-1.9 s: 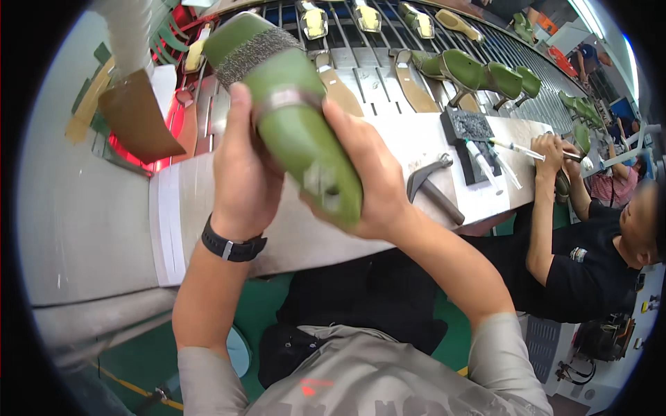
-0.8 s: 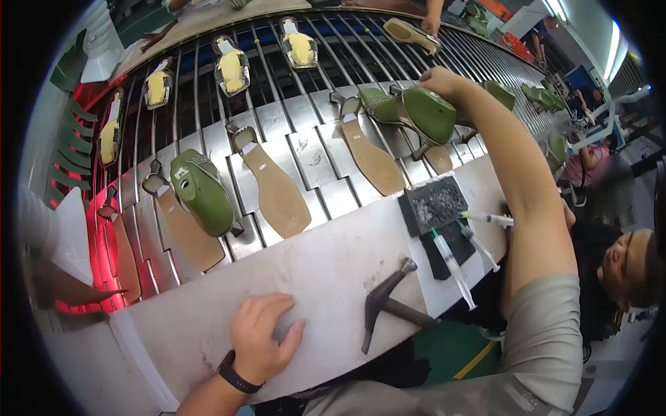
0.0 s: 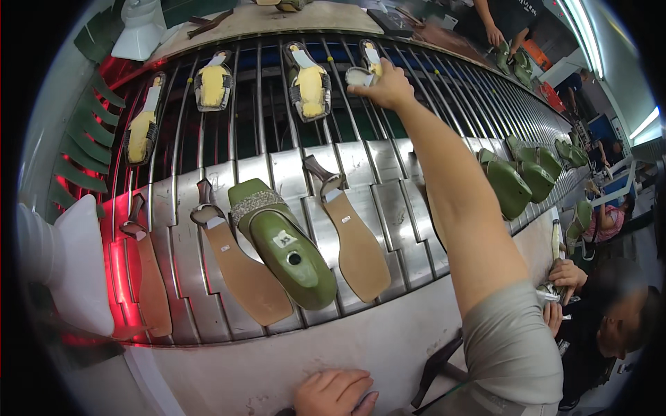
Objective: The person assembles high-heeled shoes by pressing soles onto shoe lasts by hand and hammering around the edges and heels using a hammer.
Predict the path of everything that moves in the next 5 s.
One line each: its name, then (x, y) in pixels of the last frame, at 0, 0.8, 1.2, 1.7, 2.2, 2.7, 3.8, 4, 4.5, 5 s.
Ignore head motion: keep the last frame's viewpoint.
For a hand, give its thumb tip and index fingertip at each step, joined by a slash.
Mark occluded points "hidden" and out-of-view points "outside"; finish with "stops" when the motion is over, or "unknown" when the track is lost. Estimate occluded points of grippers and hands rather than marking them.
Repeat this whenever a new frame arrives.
green shoe last with rhinestone sandal upper: (371, 58) outside (216, 413) outside outside outside outside outside outside outside
tan sole with metallic high heel: (360, 78) outside outside (377, 381) (348, 377) (390, 392) outside outside outside outside
left hand: (371, 395)/(369, 382) outside outside outside outside outside outside outside unknown
right hand: (351, 89)/(384, 58) outside outside/(423, 409) outside/(374, 388) (339, 389)/(356, 397) outside/(411, 413) outside outside outside outside

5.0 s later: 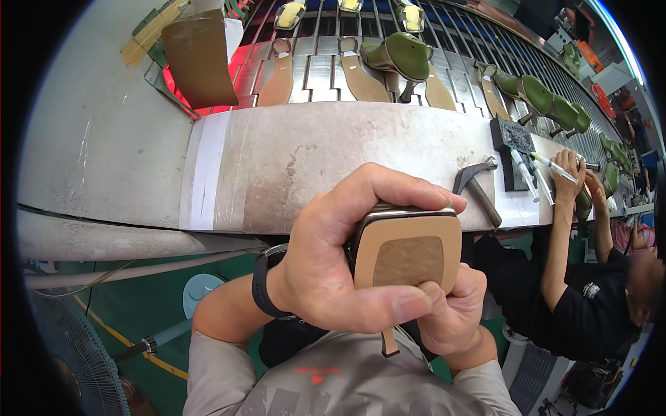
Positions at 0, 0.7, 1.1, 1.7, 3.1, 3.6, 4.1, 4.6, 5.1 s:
green shoe last with rhinestone sandal upper: (380, 213) (368, 251) (400, 205) (413, 205) (325, 187) (325, 182) (413, 191) (381, 215) (357, 202)
tan sole with metallic high heel: (408, 260) (408, 301) (450, 208) (460, 201) (294, 211) (292, 204) (413, 211) (366, 222) (375, 221)
left hand: (414, 311)/(431, 192) (423, 252)/(406, 238) (423, 117)/(449, 111) (448, 169)/(460, 111) (257, 120)/(271, 120) (251, 111)/(265, 115) (321, 33)/(402, 50) (313, 99)/(364, 145) (324, 125)/(387, 160)
right hand: (422, 286)/(393, 275) (382, 311)/(392, 322) (483, 194)/(437, 193) (484, 190)/(443, 188) (333, 251)/(345, 247) (328, 235)/(358, 241) (416, 189)/(416, 129) (415, 266)/(426, 234) (392, 221)/(394, 201)

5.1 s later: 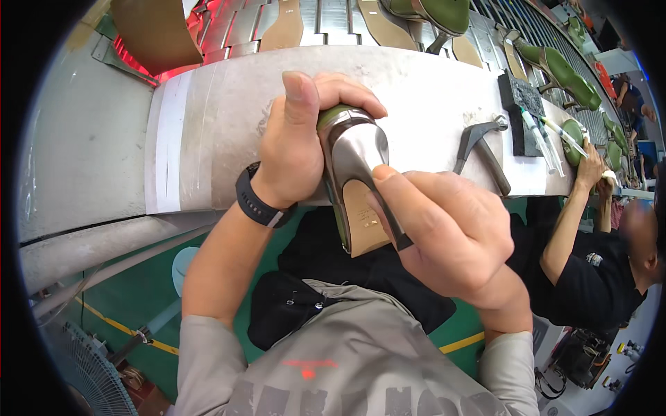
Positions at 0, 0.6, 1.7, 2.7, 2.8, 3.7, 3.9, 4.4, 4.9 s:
green shoe last with rhinestone sandal upper: (338, 172) (339, 173) (357, 156) (363, 156) (362, 150) (348, 150) (362, 137) (358, 152) (362, 140)
tan sole with metallic high heel: (364, 198) (356, 189) (388, 144) (394, 148) (394, 143) (356, 194) (357, 191) (361, 184) (365, 180)
left hand: (285, 68)/(378, 113) (302, 70)/(375, 108) (376, 34)/(391, 60) (393, 31)/(402, 56) (387, 30)/(402, 59) (343, 230)/(325, 164) (356, 218)/(345, 148) (351, 186)/(350, 151) (348, 181)/(348, 167)
right hand: (388, 197)/(392, 171) (381, 174)/(373, 137) (365, 103)/(395, 125) (369, 102)/(397, 114) (362, 85)/(386, 99) (366, 193)/(367, 141) (380, 182)/(395, 160) (368, 159)/(389, 151) (379, 161)/(394, 148)

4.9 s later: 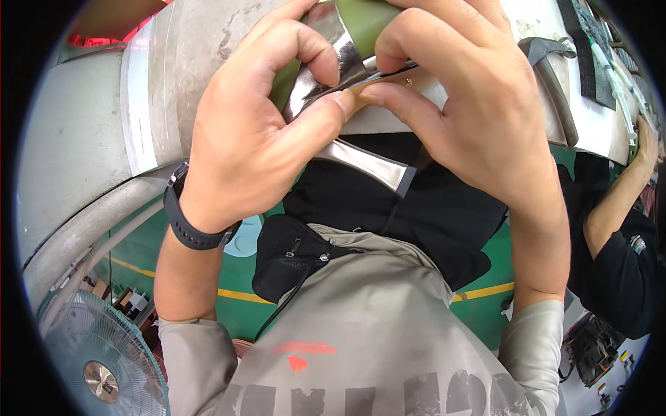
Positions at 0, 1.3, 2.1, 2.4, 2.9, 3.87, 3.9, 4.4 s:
green shoe last with rhinestone sandal upper: (349, 36) (395, 21) (408, 35) (411, 39) (424, 35) (400, 19) stops
tan sole with metallic high heel: (359, 99) (419, 71) (449, 56) (445, 54) (459, 39) (397, 85) (394, 84) (410, 76)
dark cobbler's hammer: (546, 71) (546, 71) (574, 21) (579, 26) outside (504, 149) (491, 158) (421, 197)
left hand: (332, 102)/(330, 79) (374, 70)/outside (412, 91)/outside (402, 96)/outside (414, 98)/outside (404, 46)/outside (405, 41)/outside (409, 23)/outside
right hand: (385, 69)/(403, 45) (519, 53)/(547, 18) outside (542, 12)/outside outside (442, 133)/(482, 79) (436, 133)/(473, 81) (351, 174)/(366, 110)

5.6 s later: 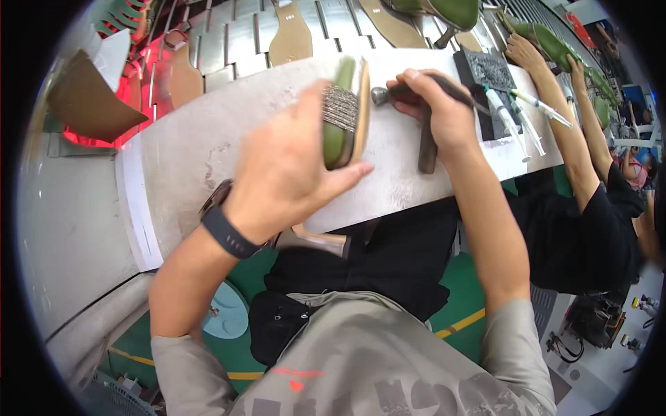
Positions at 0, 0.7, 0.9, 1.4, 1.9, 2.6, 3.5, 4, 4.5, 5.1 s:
green shoe last with rhinestone sandal upper: (333, 140) (271, 225) (278, 239) (271, 191) (272, 195) (273, 191) (269, 190) (263, 186) (264, 185) (264, 190)
tan sole with metallic high heel: (359, 140) (389, 257) (395, 289) (310, 178) (306, 177) (305, 169) (297, 166) (291, 169) stops
dark cobbler's hammer: (429, 104) (539, 310) (542, 293) (398, 259) (417, 232) (401, 323) (446, 263) (371, 214) (381, 191) (391, 261)
left hand: (353, 161)/(317, 78) (391, 232)/(435, 157) (379, 258)/(407, 174) (330, 231)/(300, 209) (342, 233)/(305, 223) (336, 231)/(302, 220) (319, 223)/(313, 217) (333, 227)/(306, 217) (343, 229)/(300, 216) (323, 231)/(312, 221)
right hand: (410, 72)/(398, 75) (533, 376)/(515, 234) (533, 341)/(495, 222) (385, 254)/(374, 234) (414, 255)/(399, 205) (358, 327)/(349, 302) (428, 293)/(417, 225) (406, 230)/(381, 172) (357, 193)/(347, 171) (362, 276)/(353, 240)

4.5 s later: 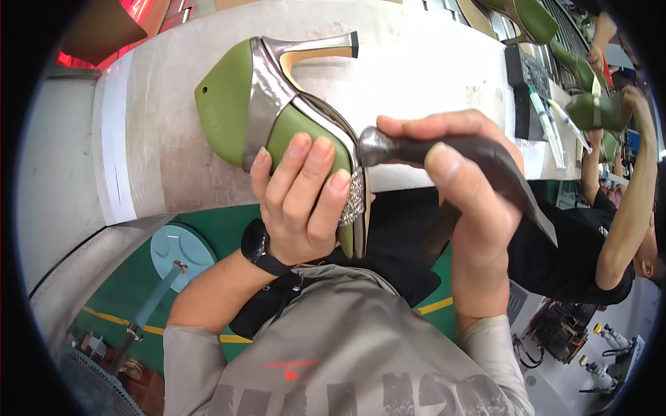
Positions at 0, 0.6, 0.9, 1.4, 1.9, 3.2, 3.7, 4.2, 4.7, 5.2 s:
green shoe last with rhinestone sandal upper: (286, 125) (285, 131) (290, 124) (285, 130) (286, 142) (306, 129) (314, 134) (331, 136) (324, 142) (327, 132)
tan sole with metallic high heel: (331, 107) (327, 111) (334, 108) (331, 122) (333, 133) (345, 117) (360, 131) (380, 152) (372, 172) (378, 155)
dark cobbler's hammer: (458, 161) (455, 245) (452, 205) (462, 177) (436, 100) (398, 39) (410, 45) (546, 187) (472, 151) (491, 173)
left hand: (368, 196)/(336, 171) (352, 194)/(353, 180) (346, 185)/(351, 170) (353, 206)/(355, 189) (368, 208)/(368, 200) (335, 188)/(298, 35) (328, 182)/(300, 31) (348, 175)/(375, 112) (331, 186)/(364, 107) (341, 179)/(373, 100)
right hand: (440, 156)/(409, 129) (411, 258)/(407, 213) (426, 220)/(424, 174) (429, 204)/(416, 160) (428, 111)/(407, 111) outside/(389, 15) outside/(377, 14) (533, 138)/(485, 128) (494, 106)/(446, 104) (481, 140)/(463, 131)

